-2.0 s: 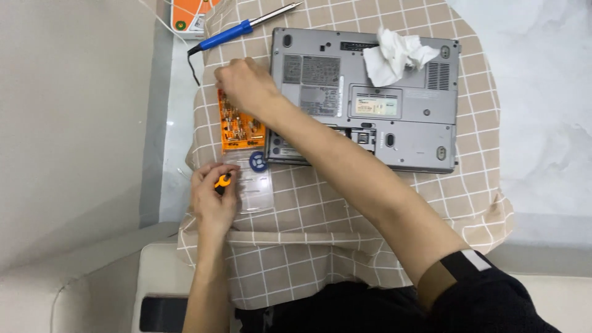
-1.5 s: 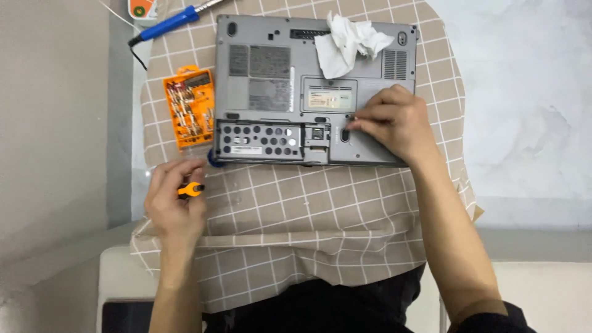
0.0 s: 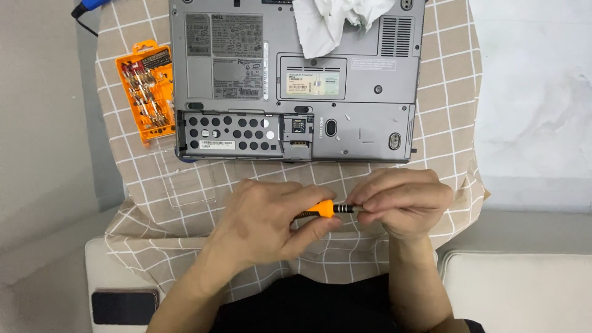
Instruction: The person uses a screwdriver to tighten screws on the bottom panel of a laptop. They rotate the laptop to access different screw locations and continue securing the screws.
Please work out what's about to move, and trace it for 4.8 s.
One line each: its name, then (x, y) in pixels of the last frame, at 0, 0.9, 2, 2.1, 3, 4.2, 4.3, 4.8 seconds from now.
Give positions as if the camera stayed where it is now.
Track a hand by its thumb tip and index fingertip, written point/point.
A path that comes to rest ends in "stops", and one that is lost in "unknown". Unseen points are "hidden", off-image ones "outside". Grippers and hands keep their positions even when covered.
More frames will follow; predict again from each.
orange and black screwdriver: (316, 210) (313, 225) (313, 92) (315, 93) (301, 84) (315, 81) stops
tiny silver screw: hidden (356, 231) (352, 125) (353, 124) (343, 109) (347, 118) stops
left hand: (339, 219)/(334, 204) (330, 235)/(332, 222) (341, 105)/(317, 81) (343, 105)/(318, 82) (329, 87)/(303, 75) (341, 87)/(316, 72) (340, 89)/(316, 73) (343, 91)/(317, 76)
right hand: (358, 220)/(367, 212) (355, 240)/(357, 226) (335, 158)/(360, 124) (338, 158)/(360, 125) (343, 155)/(363, 125) (342, 155)/(369, 121) (342, 155)/(369, 121) (373, 137)/(368, 123)

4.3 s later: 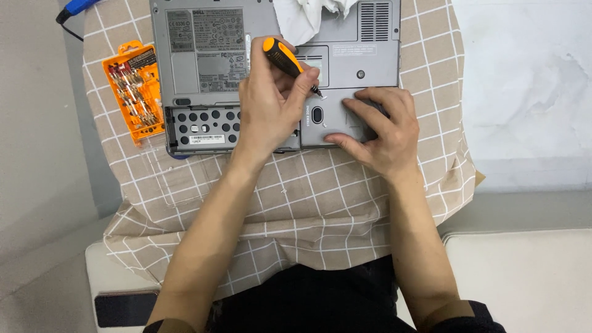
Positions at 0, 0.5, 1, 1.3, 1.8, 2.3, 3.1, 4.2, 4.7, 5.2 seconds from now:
orange and black screwdriver: (290, 64) (292, 65) (297, 67) (315, 93) (324, 106) (320, 99) (342, 137) hidden hidden hidden
tiny silver screw: (324, 98) (324, 99) (328, 115) (331, 124) (334, 139) (334, 139) hidden hidden hidden hidden
left hand: (315, 68)/(290, 54) (318, 70)/(291, 58) (324, 74)/(297, 63) (344, 108)/(315, 82) (347, 127)/(327, 100) (346, 120)/(319, 95) (336, 159)/(341, 137) (375, 167)/(361, 116) (363, 146)/(338, 134) (352, 144)/(365, 137)
right hand: (324, 137)/(348, 101) (353, 116)/(347, 102) (324, 146)/(335, 99) (384, 121)/(370, 103) (386, 121)/(375, 105) (383, 118)/(374, 105) (332, 149)/(361, 120) (353, 153)/(352, 142) (371, 177)/(369, 119) (346, 140)/(354, 143)

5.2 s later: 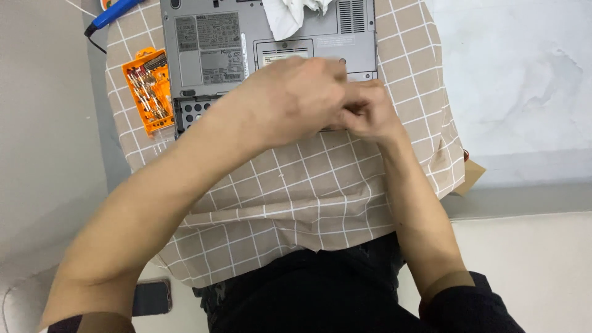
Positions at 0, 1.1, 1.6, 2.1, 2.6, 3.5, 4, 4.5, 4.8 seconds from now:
left hand: (330, 108)/(342, 103) (315, 98)/(313, 105) (332, 101)/(318, 94) (330, 118)/(316, 121) (345, 107)/(324, 110) (356, 115)/(315, 109) (337, 106)/(315, 105) (328, 96)/(311, 101) (334, 114)/(314, 112)
right hand: (328, 110)/(336, 114) (322, 115)/(329, 116) (312, 134)/(333, 103) (320, 119)/(330, 116) (312, 124)/(336, 116) (314, 124)/(334, 108) (330, 119)/(327, 118) (315, 121)/(331, 114) (320, 124)/(323, 122)

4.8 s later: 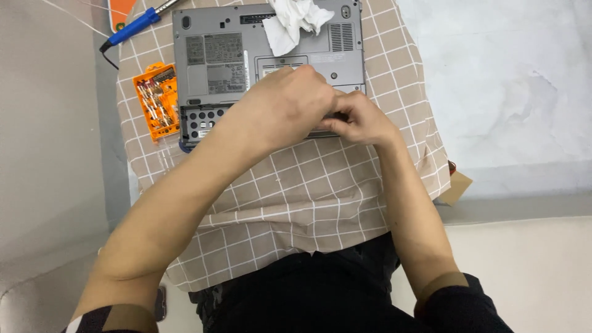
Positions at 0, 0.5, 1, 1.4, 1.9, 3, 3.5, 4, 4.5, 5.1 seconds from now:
orange and black screwdriver: hidden hidden hidden hidden hidden (315, 122) (313, 114) (311, 105) (309, 97) (269, 105)
left hand: (326, 115)/(309, 113) (326, 100)/(314, 93) (326, 94)/(314, 102) (319, 117)/(325, 114) (319, 100)/(310, 111) (314, 94)/(302, 113) (327, 106)/(308, 109) (335, 117)/(326, 106) (324, 81)/(288, 90) (253, 89)/(250, 92)
right hand: (315, 127)/(318, 125) (310, 132)/(318, 122) (313, 139)/(318, 114) (313, 125)/(323, 122) (306, 123)/(322, 116) (304, 136)/(321, 99) (306, 118)/(326, 117) (328, 126)/(330, 120) (331, 133)/(338, 113) (310, 135)/(319, 126)

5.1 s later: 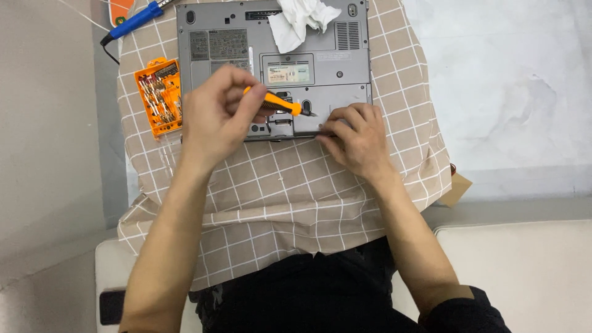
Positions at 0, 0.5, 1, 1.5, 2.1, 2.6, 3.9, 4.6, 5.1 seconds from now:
orange and black screwdriver: (278, 103) (281, 162) (291, 182) (294, 198) (301, 204) (304, 208) (293, 199) (285, 126) (285, 128)
tiny silver screw: hidden (357, 176) (374, 200) (393, 207) (397, 215) (396, 218) hidden hidden hidden
left hand: (263, 86)/(260, 89) (232, 151)/(246, 138) (237, 170)/(251, 156) (235, 193)/(251, 174) (244, 201)/(254, 179) (249, 206)/(254, 186) (254, 209)/(244, 187) (296, 125)/(278, 117) (296, 127)/(278, 118)
right hand: (316, 134)/(326, 126) (347, 179)/(359, 158) (364, 205)/(366, 186) (391, 211)/(386, 196) (396, 221)/(383, 203) (404, 222)/(376, 207) (382, 188)/(377, 185) (327, 132)/(320, 120) (327, 139)/(315, 125)

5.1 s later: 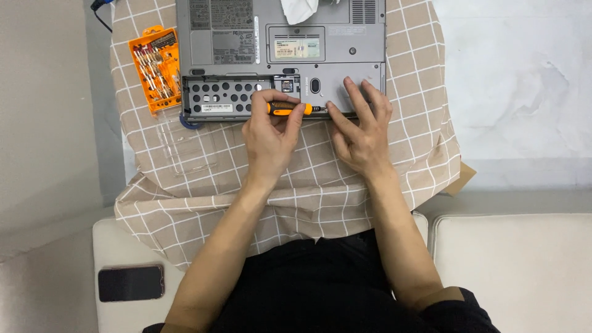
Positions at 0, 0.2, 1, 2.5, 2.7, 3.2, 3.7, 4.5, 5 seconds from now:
orange and black screwdriver: (294, 109) (294, 108) (291, 108) (293, 90) (298, 88) (298, 88) (293, 90) (301, 86) (337, 83)
left hand: (305, 107)/(287, 98) (303, 107)/(285, 96) (299, 105)/(282, 96) (300, 86)/(280, 69) (306, 85)/(285, 68) (307, 85)/(286, 69) (300, 87)/(279, 71) (313, 82)/(291, 68) (337, 100)/(343, 77)
right hand: (337, 122)/(325, 107) (333, 124)/(327, 103) (326, 128)/(327, 114) (330, 124)/(330, 111) (330, 128)/(330, 113) (321, 128)/(333, 108) (319, 129)/(332, 107) (321, 134)/(334, 109) (333, 112)/(354, 72)

